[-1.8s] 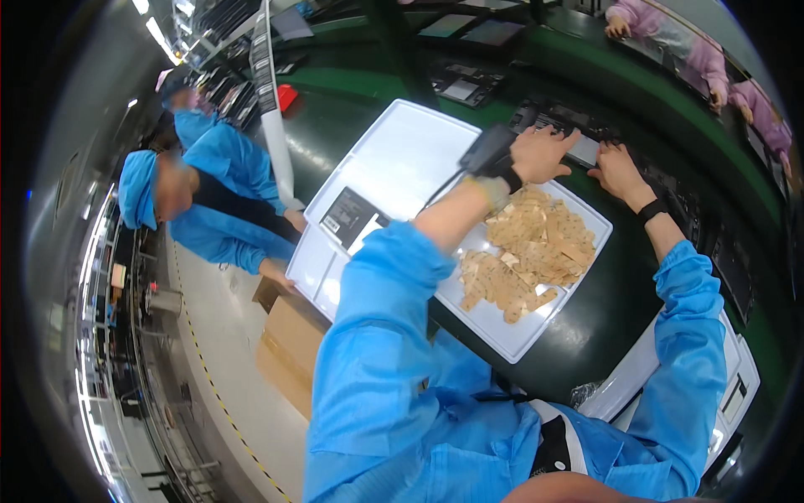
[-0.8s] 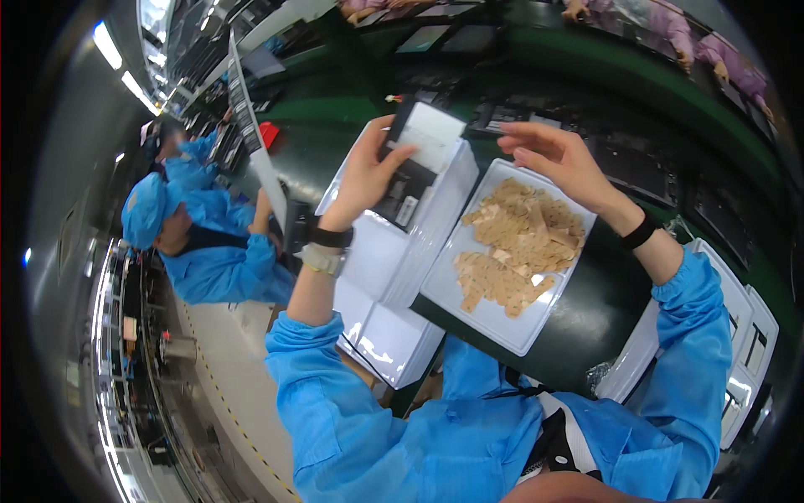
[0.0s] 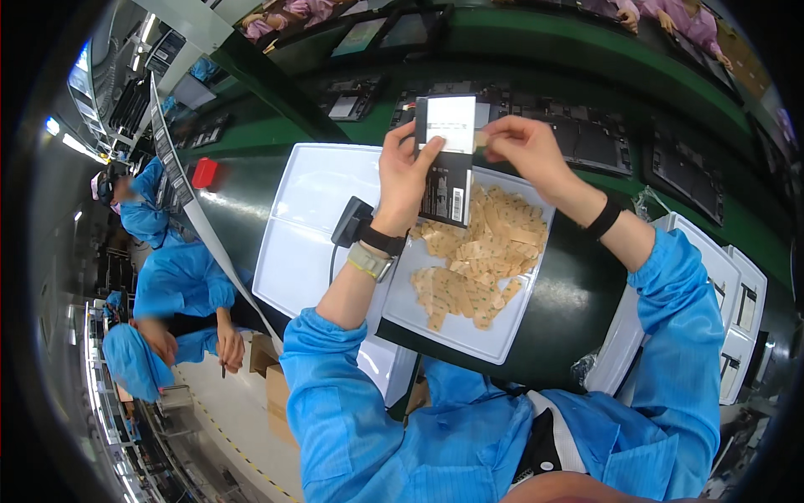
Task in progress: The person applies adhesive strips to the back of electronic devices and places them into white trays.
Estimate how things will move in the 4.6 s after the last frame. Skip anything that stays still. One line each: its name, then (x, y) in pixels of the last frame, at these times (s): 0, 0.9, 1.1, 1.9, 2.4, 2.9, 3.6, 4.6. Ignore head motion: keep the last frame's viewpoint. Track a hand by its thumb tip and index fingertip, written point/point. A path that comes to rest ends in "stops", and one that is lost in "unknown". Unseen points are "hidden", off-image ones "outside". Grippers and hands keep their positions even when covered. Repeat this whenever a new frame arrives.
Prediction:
black battery with white label: (445, 160) (439, 159) (445, 161) (424, 150) (381, 116) (501, 102) (560, 95) (507, 125)
black tablet chassis: (687, 182) (687, 182) (687, 182) (687, 182) (687, 182) (551, 88) (563, 99) (507, 124)
left hand: (444, 139)/(424, 121) (463, 147)/(421, 131) (466, 149)/(428, 128) (442, 129)/(409, 124) (386, 95)/(386, 91) (505, 135)/(484, 74) (502, 147)/(489, 131) (485, 153)/(480, 92)
right hand: (486, 134)/(481, 128) (465, 175)/(462, 169) (470, 172)/(468, 168) (464, 197)/(464, 186) (478, 188)/(473, 186) (543, 45)/(525, 41) (583, 79)/(586, 62) (529, 117)/(532, 99)

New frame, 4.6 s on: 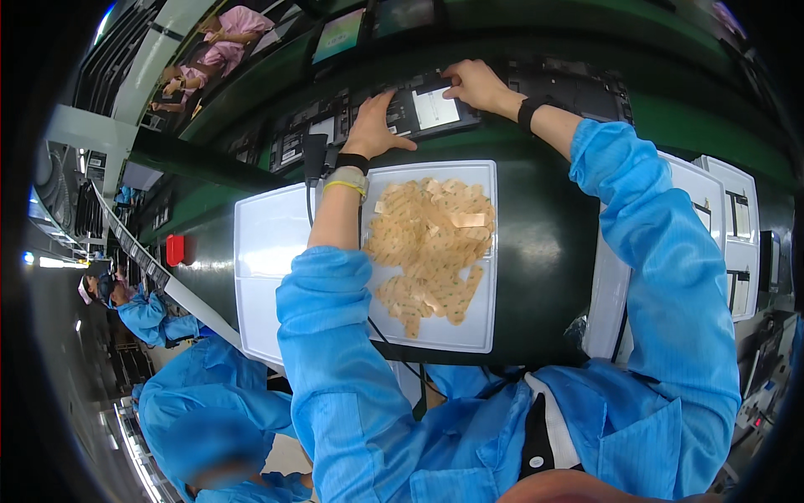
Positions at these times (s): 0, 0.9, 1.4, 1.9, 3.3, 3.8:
black battery with white label: (423, 109) (385, 125) stops
white two-compartment tray: (279, 274) (279, 274) (279, 274) (300, 265) (365, 367) (370, 350)
black tablet chassis: (423, 108) (391, 116) stops
left hand: (413, 144)/(389, 85) (403, 148)/(387, 99) (411, 137)/(391, 107) (240, 242)/(229, 246) (343, 429)/(350, 419) (368, 404)/(376, 397)
right hand: (446, 92)/(444, 73) (444, 131)/(439, 79) (437, 127)/(439, 98) (430, 167)/(425, 158) (430, 158)/(423, 154) (431, 167)/(423, 164)

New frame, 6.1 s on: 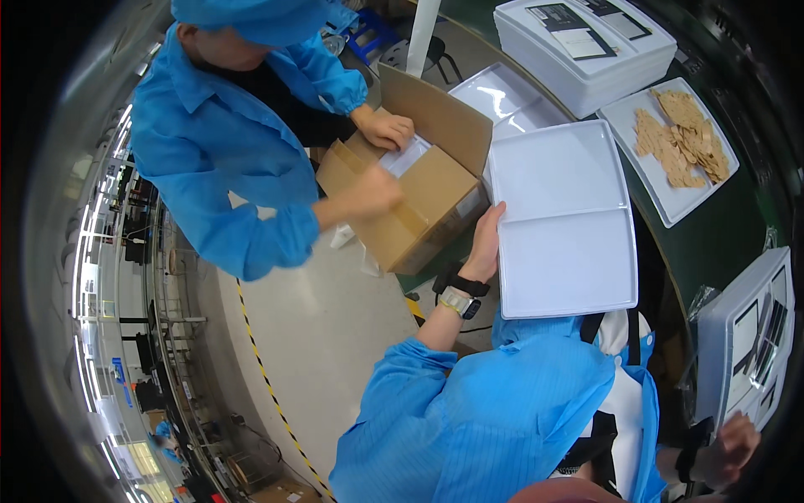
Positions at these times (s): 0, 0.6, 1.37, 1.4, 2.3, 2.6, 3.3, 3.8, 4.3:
white two-compartment tray: (563, 218) (561, 223) (548, 247) (548, 247) (517, 144) (518, 128) (497, 143) (599, 73) (599, 73)
left hand: (502, 203)/(518, 201) (497, 206)/(505, 205) (474, 143)/(421, 129) (467, 145)/(422, 134) (371, 155)/(360, 130) (475, 82)/(459, 77) (443, 95)/(439, 94) (615, 20)/(625, 12) (635, 43)/(632, 15)

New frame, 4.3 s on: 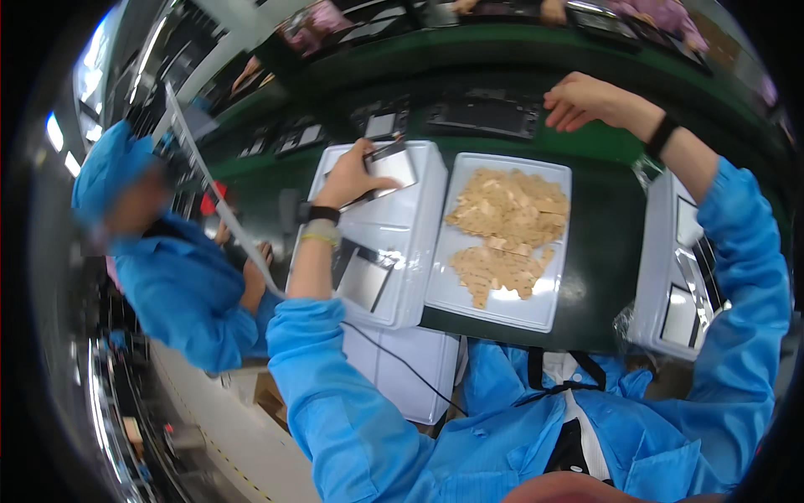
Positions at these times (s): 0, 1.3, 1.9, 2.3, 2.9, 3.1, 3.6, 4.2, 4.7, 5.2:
black battery with white label: (381, 172) (385, 154) (514, 180) (515, 214) (493, 191) (485, 202) (477, 204) (453, 210) (382, 205) (578, 89)
black tablet chassis: (484, 116) (550, 100) (577, 120) stops
tan adhesive backing strip: hidden hidden hidden hidden (512, 170) (506, 180) (501, 205) hidden hidden hidden
tan adhesive backing strip: hidden hidden hidden hidden hidden hidden hidden (507, 237) (486, 213) hidden
left hand: (397, 182)/(373, 147) (412, 143)/(365, 135) (502, 153)/(482, 149) (499, 191)/(471, 173) (507, 189)/(462, 177) (499, 181)/(474, 171) (472, 179)/(448, 170) (449, 186)/(420, 179) (382, 174)/(357, 144) (563, 116)/(548, 47)
right hand: (553, 94)/(553, 106) (581, 70)/(580, 73) (546, 108)/(525, 112) (530, 159)/(514, 151) (521, 180)/(512, 176) (527, 181)/(515, 177) (523, 194)/(513, 189) (521, 226)/(513, 222) (511, 214)/(507, 203) (589, 74)/(588, 53)

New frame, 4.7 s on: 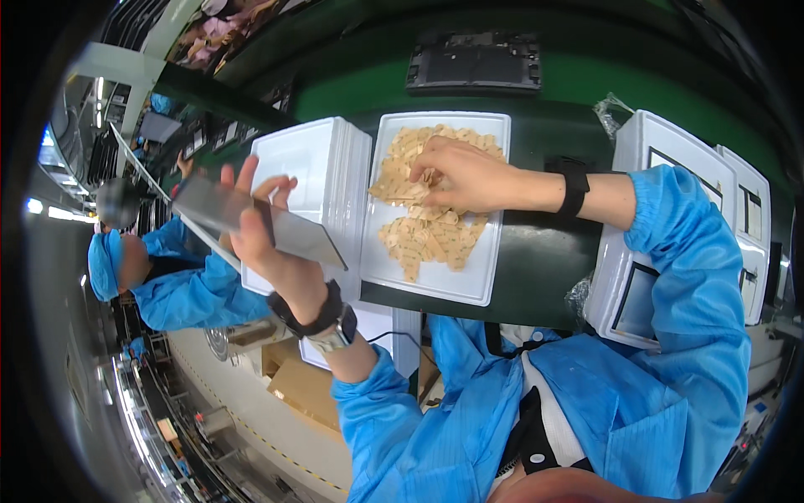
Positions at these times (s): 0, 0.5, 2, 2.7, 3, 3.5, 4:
black battery with white label: (261, 221) (482, 23) (451, 65) (376, 75) stops
black battery with white label: (278, 257) (278, 257) (278, 257) (278, 257) (278, 257) (288, 264) (277, 184)
black tablet chassis: (475, 63) (475, 63) (450, 61) (375, 70) stops
left hand: (237, 206)/(231, 166) (484, 58)/outside (430, 99)/(420, 48) (442, 91)/(408, 52) (449, 87)/(399, 51) (287, 253)/(279, 211) (265, 183)/(245, 166)
right hand: (425, 185)/(422, 172) (511, 2)/outside (488, 91)/(477, 42) (473, 88)/(460, 49) (475, 85)/(455, 49) (442, 76)/(416, 46) (419, 129)/(391, 98)

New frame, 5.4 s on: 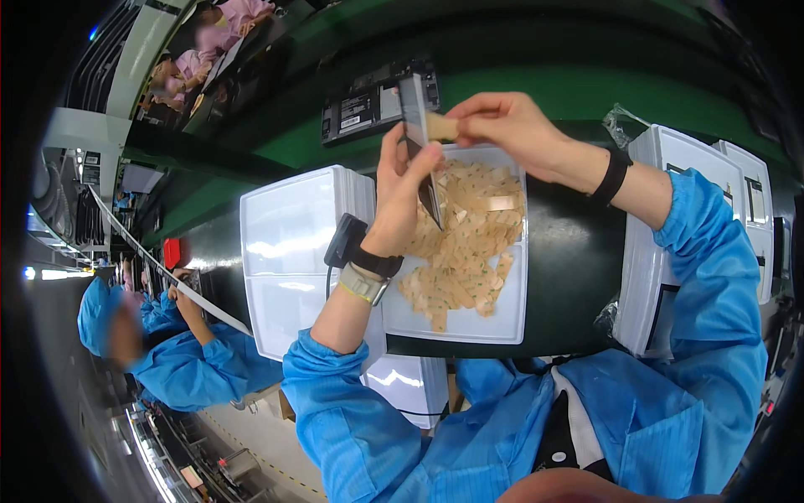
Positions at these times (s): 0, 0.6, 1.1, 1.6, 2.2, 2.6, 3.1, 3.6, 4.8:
black battery with white label: (421, 148) (393, 145) (347, 152) (325, 153) (336, 146) (353, 209) (366, 309) (377, 240) (379, 119)
black tablet chassis: hidden hidden hidden (774, 131) (774, 131) (749, 110) (732, 90) (735, 72) (498, 98)
left hand: (432, 142)/(416, 119) (398, 128)/(390, 123) (329, 135)/(385, 114) (290, 135)/(344, 115) (299, 118)/(359, 111) (304, 185)/(368, 173) (313, 292)/(377, 265) (329, 199)/(394, 195) (410, 85)/(388, 82)
right hand: (460, 125)/(448, 120) (454, 152)/(446, 144) (457, 180)/(447, 170) (452, 225)/(453, 208) unknown

